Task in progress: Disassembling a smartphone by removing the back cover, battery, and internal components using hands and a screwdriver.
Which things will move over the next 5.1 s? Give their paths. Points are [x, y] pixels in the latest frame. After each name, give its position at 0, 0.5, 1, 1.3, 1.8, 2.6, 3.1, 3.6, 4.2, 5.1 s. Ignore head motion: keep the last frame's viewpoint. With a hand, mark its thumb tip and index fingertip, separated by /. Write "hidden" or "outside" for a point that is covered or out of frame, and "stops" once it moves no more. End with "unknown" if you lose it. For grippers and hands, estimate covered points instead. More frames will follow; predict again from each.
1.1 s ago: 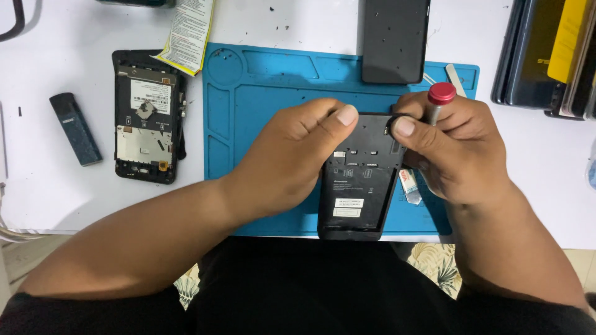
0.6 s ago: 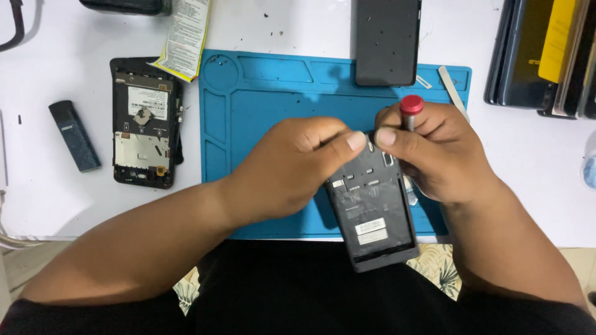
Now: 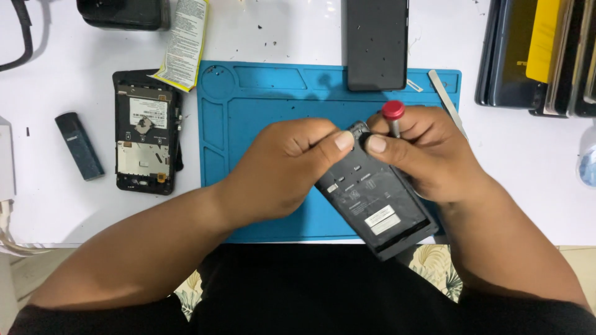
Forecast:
black smartphone with empty battery bay and white labels: [369, 193] [367, 182] [362, 177] [354, 121] [376, 162] [346, 199] [341, 204] [339, 198] [338, 193] [328, 146]
silver screwdriver with red cap: [394, 125] [400, 123] [403, 134] [455, 83] [451, 89] [401, 140] [399, 147] [417, 145] [398, 128] [380, 126]
left hand: [346, 135]/[315, 167] [344, 128]/[318, 156] [353, 143]/[341, 148] [315, 98]/[304, 114] [352, 144]/[313, 175] [358, 162]/[319, 186] [351, 156]/[313, 176] [349, 156]/[338, 168] [338, 129]/[325, 155] [298, 85]/[304, 115]
right hand: [372, 143]/[376, 154] [379, 147]/[377, 155] [376, 154]/[375, 158] [422, 105]/[420, 109] [419, 107]/[421, 115] [379, 155]/[375, 162] [368, 163]/[369, 165] [375, 161]/[377, 165] [378, 136]/[384, 160] [368, 136]/[348, 141]

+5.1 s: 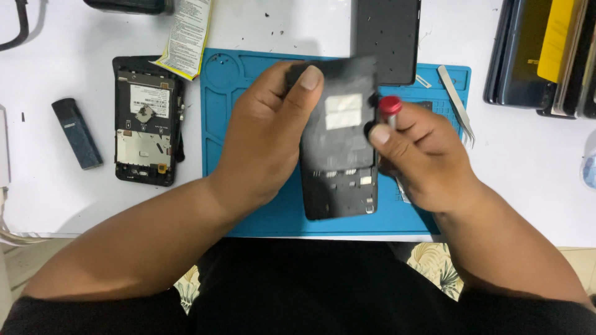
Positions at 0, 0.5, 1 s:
black smartphone with empty battery bay and white labels: [337, 140] [356, 118] [360, 126]
silver screwdriver with red cap: [391, 120] [416, 102] [411, 104]
left hand: [311, 73]/[314, 106] [319, 105]/[294, 151] [330, 122]/[303, 162]
right hand: [379, 130]/[357, 134] [406, 116]/[379, 120] [398, 122]/[388, 134]

